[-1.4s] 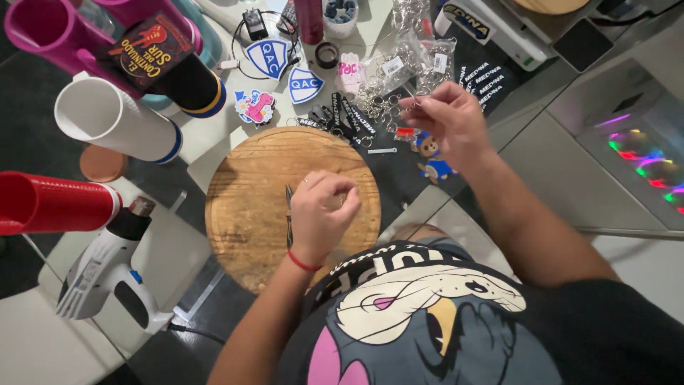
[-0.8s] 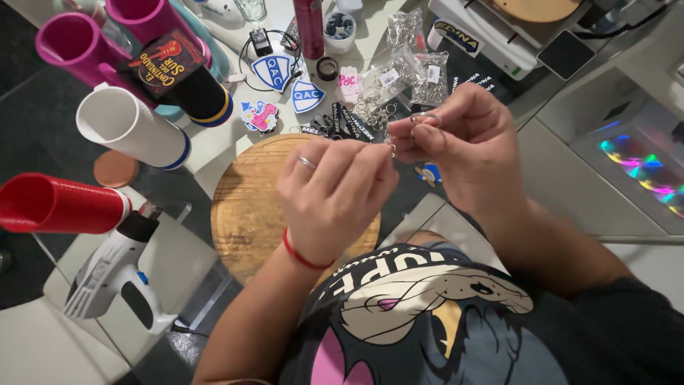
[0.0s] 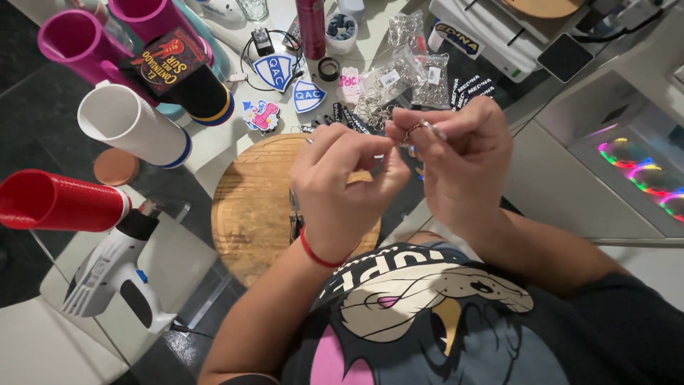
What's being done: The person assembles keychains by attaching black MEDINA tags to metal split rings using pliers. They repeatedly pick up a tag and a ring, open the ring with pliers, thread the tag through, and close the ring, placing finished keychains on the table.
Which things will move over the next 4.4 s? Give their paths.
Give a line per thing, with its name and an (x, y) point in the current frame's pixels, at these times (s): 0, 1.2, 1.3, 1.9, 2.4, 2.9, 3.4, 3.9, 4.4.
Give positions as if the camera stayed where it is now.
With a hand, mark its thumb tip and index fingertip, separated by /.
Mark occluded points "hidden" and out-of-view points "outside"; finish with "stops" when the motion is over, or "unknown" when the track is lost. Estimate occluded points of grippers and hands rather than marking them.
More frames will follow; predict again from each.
metal key ring with chain: (411, 133) (412, 140) (423, 138) (493, 154) (497, 127) (399, 146) (355, 151) (368, 159) (383, 165)
left hand: (381, 144)/(384, 161) (385, 149)/(393, 164) (401, 142)/(406, 158) (489, 136)/(499, 143) (480, 123)/(488, 125) (395, 147)/(398, 149) (352, 158)/(353, 161) (358, 161)/(357, 161) (373, 156)/(374, 162)
right hand: (422, 135)/(441, 136) (424, 131)/(439, 131) (433, 135)/(448, 136) (507, 153)/(506, 157) (538, 127)/(537, 130) (453, 137)/(455, 140) (442, 122)/(452, 125) (443, 121)/(456, 122) (476, 108)/(484, 114)

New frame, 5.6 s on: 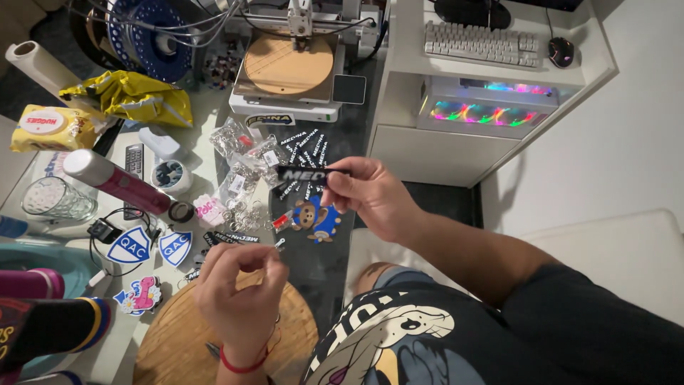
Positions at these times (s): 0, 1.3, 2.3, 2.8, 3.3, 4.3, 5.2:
black-handled pliers: (215, 352) (215, 352) (215, 352) (215, 352) (215, 352) (215, 352) (208, 373)
metal key ring with chain: (279, 247) (235, 279) (223, 274) (215, 279) (215, 279) (211, 278) outside
black MEDINA tag: hidden hidden (266, 223) (255, 237) (250, 247) (235, 244) outside
left hand: (264, 258)/(271, 261) (229, 281)/(228, 283) (216, 279)/(220, 284) (206, 289)/(213, 296) (209, 283)/(214, 286) (210, 283)/(211, 288) outside
right hand: (332, 179)/(325, 181) (313, 167)/(320, 177) (262, 220)/(260, 218) (250, 235)/(250, 231) (240, 248)/(236, 247) (239, 240)/(237, 244) (243, 375)/(234, 351)

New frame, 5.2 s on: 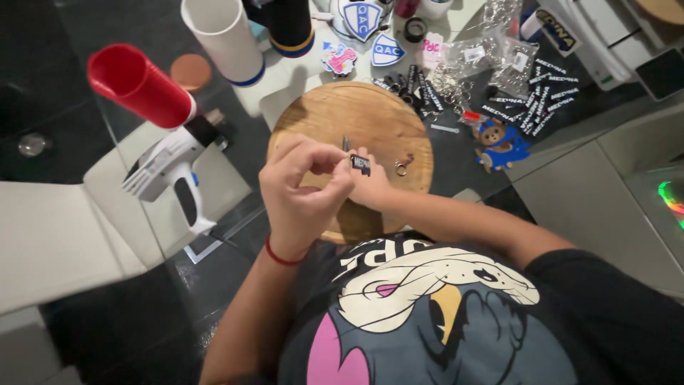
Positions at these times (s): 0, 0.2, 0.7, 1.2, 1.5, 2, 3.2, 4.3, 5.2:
black-handled pliers: (347, 150) (344, 158) (418, 148) (656, 62) outside (679, 26) (651, 28) outside (563, 138)
metal key ring with chain: (347, 158) (332, 162) (371, 139) (474, 109) (504, 101) (510, 104) (515, 92) (535, 75) (398, 85)
black MEDINA tag: (360, 165) (345, 171) (382, 147) (485, 120) (506, 108) (513, 112) (512, 117) (537, 80) (408, 97)
left hand: (346, 161)/(344, 160) (331, 165)/(328, 164) (368, 141)/(369, 141) (466, 109)/(475, 108) (492, 99)/(498, 106) (498, 100)/(507, 107) (497, 83)/(502, 103) (528, 83)/(535, 69) (402, 87)/(397, 82)
right hand: (343, 180)/(351, 161) (348, 179)/(362, 168) (410, 169)/(410, 169) (550, 136)/(566, 127) (587, 106)/(621, 109) (582, 121)/(621, 120) (566, 134)/(615, 139) (564, 133)/(584, 146) (492, 180)/(499, 197)

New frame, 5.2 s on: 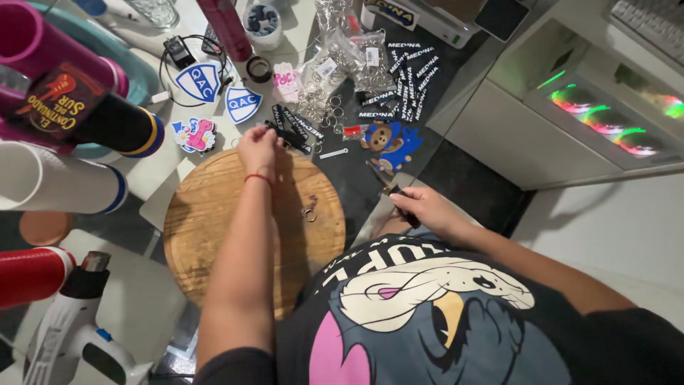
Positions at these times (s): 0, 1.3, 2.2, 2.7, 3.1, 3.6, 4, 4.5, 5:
black-handled pliers: (391, 190) (306, 146) (195, 258) stops
metal key ring with chain: (309, 214) (302, 214) (291, 221) (291, 219) (285, 208) (308, 181) (283, 240) (289, 258) (305, 247)
small metal jump ring: hidden hidden hidden hidden (337, 124) (342, 179) (332, 213) (326, 225) (332, 218)
left hand: (275, 131)/(268, 127) (306, 217)/(297, 221) (293, 220)/(291, 220) (295, 220)/(293, 221) (291, 209)/(286, 211) (316, 171)/(300, 166) (312, 209)/(304, 201) (307, 223)/(309, 237) (316, 213)/(325, 217)
right hand: (387, 197)/(400, 211) (317, 219)/(307, 200) (353, 124)/(354, 123) (339, 122)/(342, 118) (335, 122)/(337, 116) (342, 182)/(350, 179) (334, 216)/(345, 209) (329, 230)/(396, 231) (335, 213)/(404, 246)

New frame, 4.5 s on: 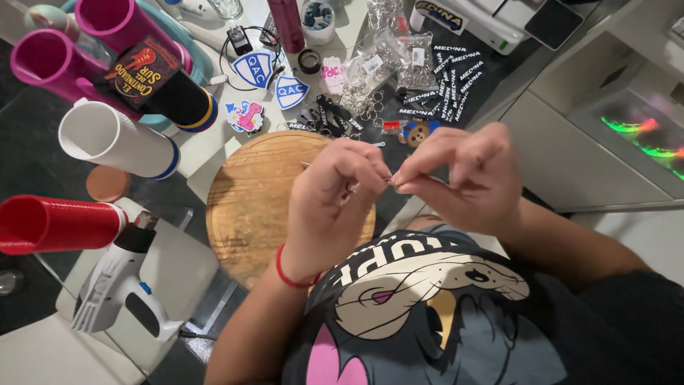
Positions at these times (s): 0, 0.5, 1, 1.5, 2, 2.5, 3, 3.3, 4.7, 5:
metal key ring with chain: (386, 180) (396, 177) (393, 171) (395, 172) (397, 177) hidden hidden hidden (376, 174) (373, 186)
small metal jump ring: (392, 183) (399, 177) (395, 171) (397, 173) hidden hidden hidden hidden (379, 173) hidden
left hand: (380, 174)/(381, 187) (385, 170)/(398, 171) (378, 170)/(388, 173) (383, 165)/(389, 173) (378, 175)/(399, 178) (383, 182)/(407, 181) (376, 198)/(407, 186) (387, 206)/(408, 187) (373, 174)/(376, 173) (368, 188)/(370, 186)
right hand: (395, 188)/(459, 193) (401, 174)/(463, 211) (397, 170)/(397, 167) (397, 164)/(397, 180) (411, 168)/(400, 179) (408, 174)/(403, 177) (405, 173)/(404, 180) (404, 175)/(403, 179) (381, 166)/(381, 163) (427, 113)/(426, 111)

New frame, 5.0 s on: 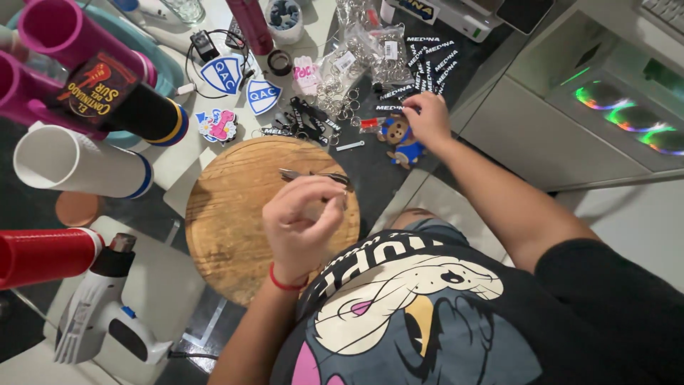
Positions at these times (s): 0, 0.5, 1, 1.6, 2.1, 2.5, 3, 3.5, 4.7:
black-handled pliers: (310, 179) (310, 179) (310, 179) (310, 179) (310, 179) (310, 179) (306, 179) (375, 166) (374, 188)
metal key ring with chain: (346, 195) (336, 208) (329, 188) (329, 193) (325, 191) (310, 202) (286, 219) (290, 229) (297, 221)
black MEDINA tag: (392, 108) (387, 109) (381, 90) hidden hidden (254, 252) (206, 298) (153, 338) (164, 345)
left hand: (341, 196)/(343, 195) (336, 205)/(336, 205) (329, 189)/(330, 192) (321, 194)/(326, 202) (318, 195)/(324, 201) (306, 195)/(307, 200) (284, 222)/(282, 226) (290, 232)/(290, 236) (292, 221)/(295, 230)
right hand: (404, 106)/(403, 104) (395, 114)/(401, 106) (397, 92)/(407, 89) (392, 147)/(406, 144) (382, 138)/(396, 143) (336, 155)/(336, 161) (318, 187)/(326, 185) (355, 183)/(372, 168) (367, 199)/(390, 186)

